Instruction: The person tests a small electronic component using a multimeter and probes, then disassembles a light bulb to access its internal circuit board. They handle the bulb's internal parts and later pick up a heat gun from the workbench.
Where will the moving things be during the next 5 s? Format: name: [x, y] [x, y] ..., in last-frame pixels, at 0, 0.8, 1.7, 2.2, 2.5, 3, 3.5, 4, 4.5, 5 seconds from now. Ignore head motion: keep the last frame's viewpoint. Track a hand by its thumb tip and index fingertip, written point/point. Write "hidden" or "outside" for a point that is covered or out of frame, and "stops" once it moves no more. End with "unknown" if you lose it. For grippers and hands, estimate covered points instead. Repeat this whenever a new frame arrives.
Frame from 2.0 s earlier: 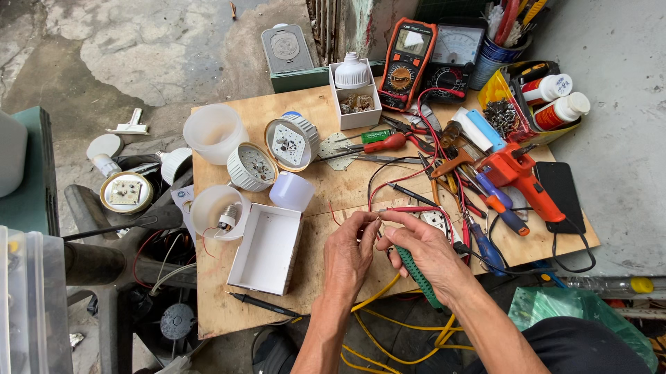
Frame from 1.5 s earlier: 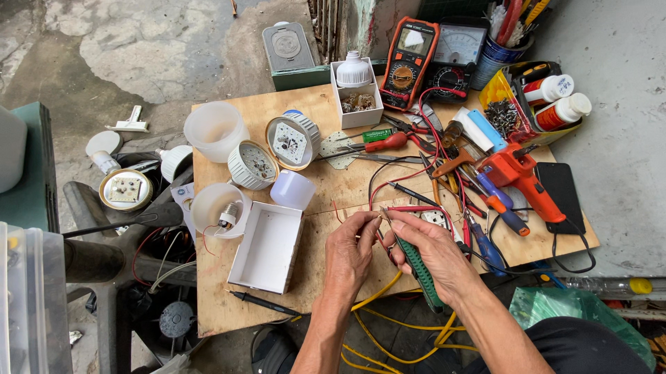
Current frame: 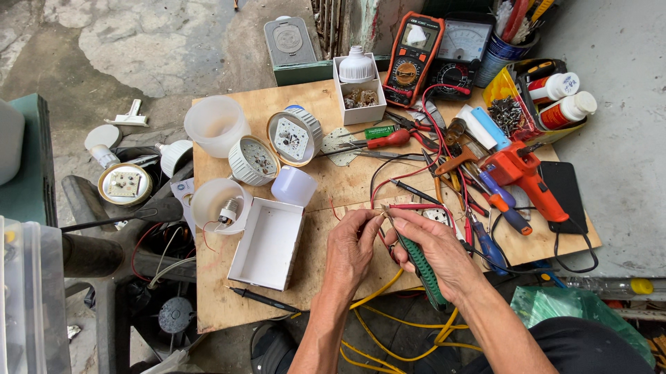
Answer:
yellow power cord with plug: [379, 291] [379, 291] [417, 237] [413, 246] [412, 247] [409, 247] [413, 248] [410, 252] [426, 274] [413, 304]
red multimeter probe: [410, 206] [410, 206] [410, 206] [410, 206] [410, 206] [404, 208] [455, 259] [444, 324] [416, 340] [387, 356]
black multimeter probe: [413, 190] [413, 190] [413, 190] [413, 190] [413, 190] [411, 189] [468, 249] [441, 329] [429, 343] [416, 357]
left hand: [380, 215]/[384, 217] [379, 213]/[379, 214] [418, 278]/[420, 253] [402, 289]/[401, 266] [392, 286]/[398, 269] [394, 282]/[397, 268] [398, 279]/[401, 268] [394, 280]/[398, 269] [413, 291]/[419, 280] [367, 262]/[346, 250]
right hand: [396, 225]/[385, 210] [404, 218]/[394, 203] [636, 355]/[632, 353] [602, 315]/[605, 302] [513, 248]/[499, 240] [428, 199]/[430, 196] [505, 272]/[498, 265] [489, 346]/[480, 344] [438, 271]/[414, 243] [426, 261]/[430, 267]

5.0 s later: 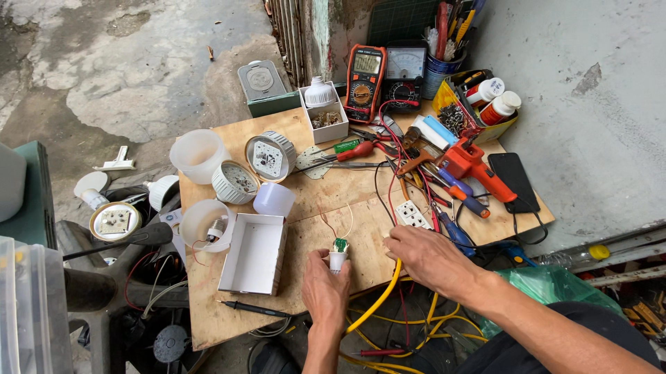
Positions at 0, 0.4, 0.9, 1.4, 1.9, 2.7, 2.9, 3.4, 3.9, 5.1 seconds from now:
white bulb socket with green circuit board: [338, 256] [335, 243] stops
yellow power cord with plug: [387, 289] [386, 283] [387, 272] [368, 262] [363, 262] [402, 232] [419, 233] [428, 243] [416, 242] [407, 239]
left hand: [347, 264]/[327, 256] [340, 250]/[326, 241] [345, 252]/[320, 214] [345, 251]/[320, 211] [350, 256]/[324, 213] [352, 254]/[323, 211] [355, 247]/[314, 209] [343, 259]/[328, 256] stops
right hand: [395, 250]/[398, 254] [377, 250]/[382, 252] [376, 229]/[370, 233] [356, 228]/[350, 228] [353, 233]/[348, 234] [383, 191]/[374, 181] [403, 192]/[394, 187] [424, 205]/[422, 204] [415, 207]/[415, 209] [412, 209]/[414, 210]

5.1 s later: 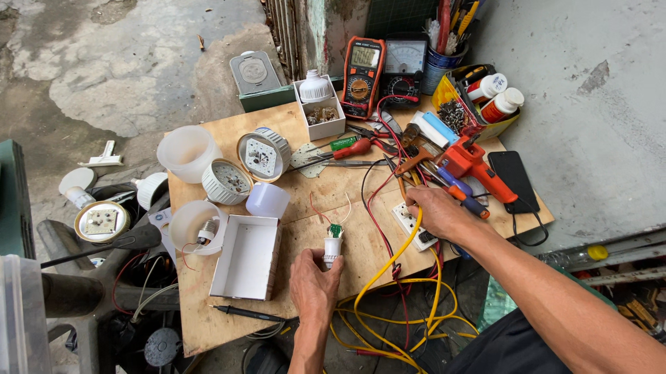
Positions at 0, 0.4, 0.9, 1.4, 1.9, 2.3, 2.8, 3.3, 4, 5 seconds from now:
yellow power cord with plug: [406, 245] [395, 246] [401, 263] stops
red multimeter probe: [368, 352] [368, 352] [368, 352] [368, 352] [431, 346] [436, 323] [396, 289] [402, 295] [364, 271] [318, 245]
black multimeter probe: hidden hidden hidden hidden [440, 350] [439, 323] [407, 290] [402, 294] [375, 273] [383, 212]
left hand: [339, 261]/[324, 258] [340, 260]/[324, 258] [341, 260]/[322, 256] [338, 258]/[322, 252] [339, 260]/[320, 250] [384, 292]/[366, 271] [386, 288]/[384, 304] [397, 286]/[401, 299] [391, 289]/[391, 296] [322, 261]/[327, 254]
right hand: [410, 209]/[412, 210] [415, 210]/[407, 212] [411, 294]/[412, 303] [402, 307]/[404, 320] [438, 252]/[426, 267] [461, 241]/[443, 250] [460, 256]/[443, 259] [449, 270]/[431, 272] [407, 255]/[401, 245] [390, 211]/[385, 215]

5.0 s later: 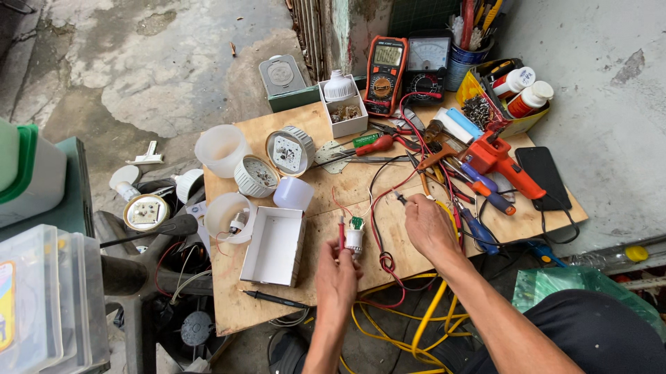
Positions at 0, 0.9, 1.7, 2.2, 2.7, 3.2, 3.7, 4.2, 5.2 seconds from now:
red multimeter probe: [341, 235] [380, 259] [382, 241] [404, 260] [341, 232] [336, 240] [320, 238] [327, 240] [325, 239]
black multimeter probe: [404, 202] [383, 199] [388, 187] [380, 217] [377, 223] [377, 244] [384, 240] [373, 243] [371, 244]
left hand: [345, 249]/[349, 244] [383, 269]/[386, 270] [385, 243]/[387, 242] [408, 265]/[416, 262] [347, 238]/[338, 230] [341, 249]/[342, 233] [328, 232]/[323, 223] [333, 234]/[333, 228] [333, 233]/[334, 227]
right hand: [412, 203]/[406, 208] [392, 197]/[389, 207] [396, 188]/[387, 192] [385, 212]/[385, 222] [391, 224]/[379, 209] [381, 244]/[367, 228] [383, 233]/[383, 227] [369, 234]/[374, 230] [370, 234]/[368, 230]

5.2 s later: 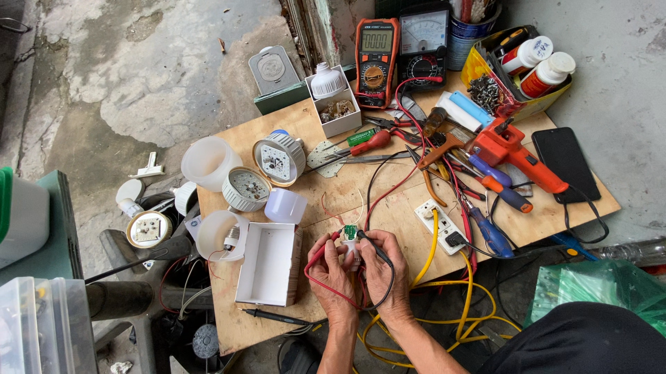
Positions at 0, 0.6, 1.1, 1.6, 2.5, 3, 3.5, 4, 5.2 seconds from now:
black multimeter probe: [374, 246] [374, 246] [375, 246] [374, 246] [401, 219] [413, 216] [418, 232] stops
right hand: [367, 243]/[365, 237] [366, 243]/[366, 238] [367, 243]/[366, 237] [368, 244]/[366, 238] [390, 216]/[398, 198] [426, 211]/[414, 186] [453, 167]/[452, 172] [476, 153]/[478, 166] [400, 187]/[399, 198]

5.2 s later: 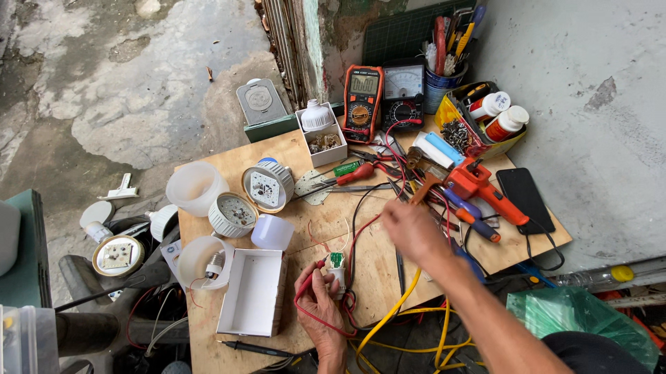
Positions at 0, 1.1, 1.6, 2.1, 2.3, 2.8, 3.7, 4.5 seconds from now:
black multimeter probe: [400, 266] [386, 207] [387, 217] [378, 248] [384, 261] [378, 273] [360, 272] [360, 272]
right hand: [385, 219]/[383, 230] [378, 216]/[378, 217] [389, 226]/[385, 206] [366, 254]/[371, 250] [371, 252]/[376, 260] [364, 268]/[358, 261] [351, 272]/[351, 267] [353, 270]/[352, 266]

